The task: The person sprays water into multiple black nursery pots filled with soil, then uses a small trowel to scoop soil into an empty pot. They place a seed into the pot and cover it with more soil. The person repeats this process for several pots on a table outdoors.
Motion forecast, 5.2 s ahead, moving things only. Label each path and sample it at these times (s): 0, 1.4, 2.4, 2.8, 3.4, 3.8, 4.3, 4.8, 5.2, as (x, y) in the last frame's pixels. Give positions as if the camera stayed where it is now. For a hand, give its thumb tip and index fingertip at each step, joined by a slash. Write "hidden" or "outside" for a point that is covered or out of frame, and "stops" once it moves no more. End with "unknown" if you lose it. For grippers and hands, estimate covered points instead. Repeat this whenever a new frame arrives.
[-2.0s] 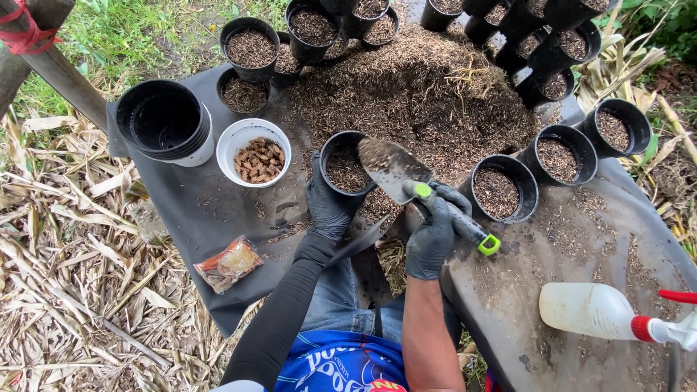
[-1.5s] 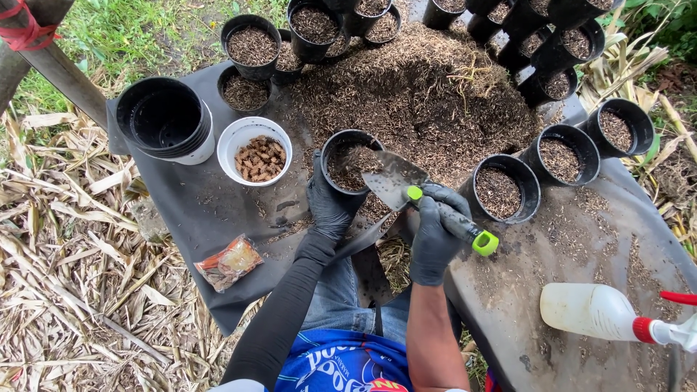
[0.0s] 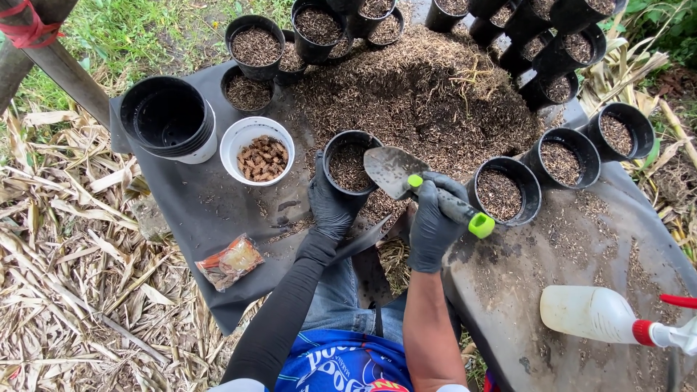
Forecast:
metal trowel with grey and green handle: (419, 183) (426, 186) (399, 181) (423, 155) (436, 171) (433, 193) (424, 193) (438, 203) (394, 182)
right hand: (424, 175)/(435, 179) (446, 187)/(451, 191) (393, 177)/(401, 173) (426, 147)/(435, 144) (449, 172)/(458, 180) (454, 190)/(460, 196) (446, 193)/(450, 195) (446, 200)/(454, 199) (390, 175)/(392, 171)

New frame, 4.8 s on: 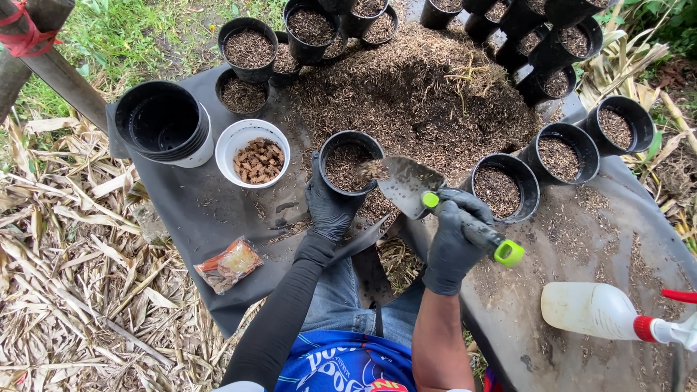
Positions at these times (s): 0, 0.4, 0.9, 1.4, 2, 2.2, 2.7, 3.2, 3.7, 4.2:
metal trowel with grey and green handle: (433, 201) (389, 181) (425, 173) (420, 170) (409, 177) stops
left hand: (370, 183)/(322, 152) (364, 185)/(321, 154) (367, 183)/(325, 155) (364, 185)/(325, 155) (358, 183)/(324, 159) (362, 184)/(318, 153) (361, 190)/(310, 150) (362, 185)/(316, 152) (352, 187)/(318, 157) (347, 189)/(324, 164)
right hand: (442, 199)/(449, 197) (385, 175)/(387, 170) (431, 172)/(437, 172) (431, 183)/(425, 179) (388, 188)/(392, 173) (379, 172)/(390, 147) (386, 166)/(388, 144) (368, 147)/(368, 138) (265, 144)/(255, 139) (243, 157)/(243, 154)

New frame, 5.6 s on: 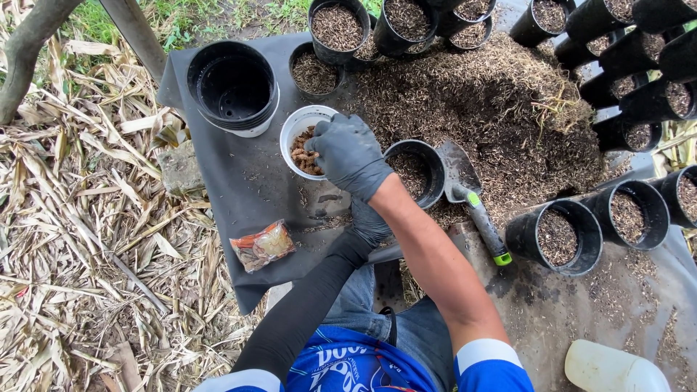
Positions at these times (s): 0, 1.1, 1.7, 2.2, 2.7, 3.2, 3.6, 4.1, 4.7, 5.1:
small brown seed: hidden (303, 145) (395, 147) hidden hidden hidden hidden hidden hidden hidden
left hand: (404, 194)/(388, 168) (398, 204)/(386, 171) (421, 200)/(386, 162) stops
right hand: (319, 160)/(312, 152) (312, 149)/(307, 140) (394, 148)/(394, 140) (406, 173)/(405, 176) (406, 174)/(405, 176) (407, 171)/(408, 176) (409, 174)/(410, 178) (403, 170)/(410, 176) (409, 175)/(409, 178) (410, 174)/(410, 172)

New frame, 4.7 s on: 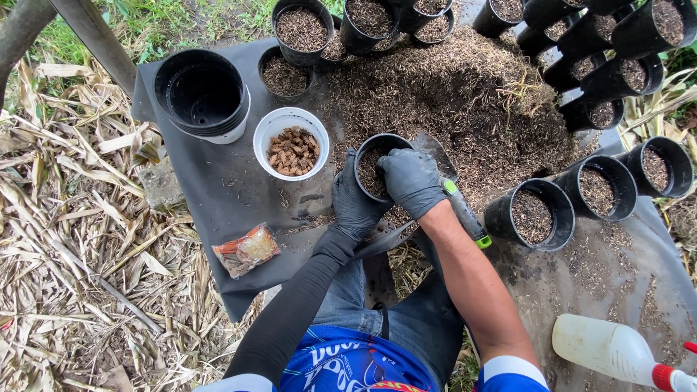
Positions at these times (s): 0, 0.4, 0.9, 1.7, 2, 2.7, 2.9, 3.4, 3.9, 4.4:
metal trowel with grey and green handle: (450, 188) (450, 188) (447, 186) (426, 154) (436, 164) (454, 157) (458, 152) (486, 169) (477, 200) (454, 198)
right hand: (385, 169)/(385, 171) (386, 168)/(386, 165) (442, 202)/(447, 182) (433, 164)/(430, 147) (443, 202)/(457, 171) (435, 141)/(448, 134) (448, 144)/(462, 139) (483, 161)/(492, 157) (478, 189)/(487, 187) (448, 192)/(460, 186)

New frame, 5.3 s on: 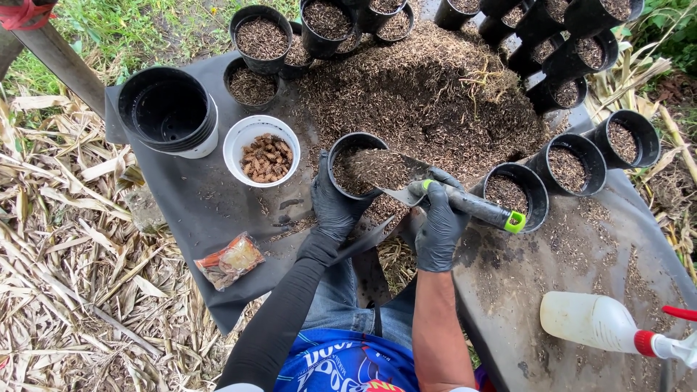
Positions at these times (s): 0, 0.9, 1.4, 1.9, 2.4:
metal trowel with grey and green handle: (429, 187) (459, 203) (456, 202) (438, 183) (446, 184)
right hand: (425, 179)/(440, 169) (453, 198)/(468, 188) (455, 198)/(467, 187) (433, 175)/(445, 164) (439, 176)/(451, 165)

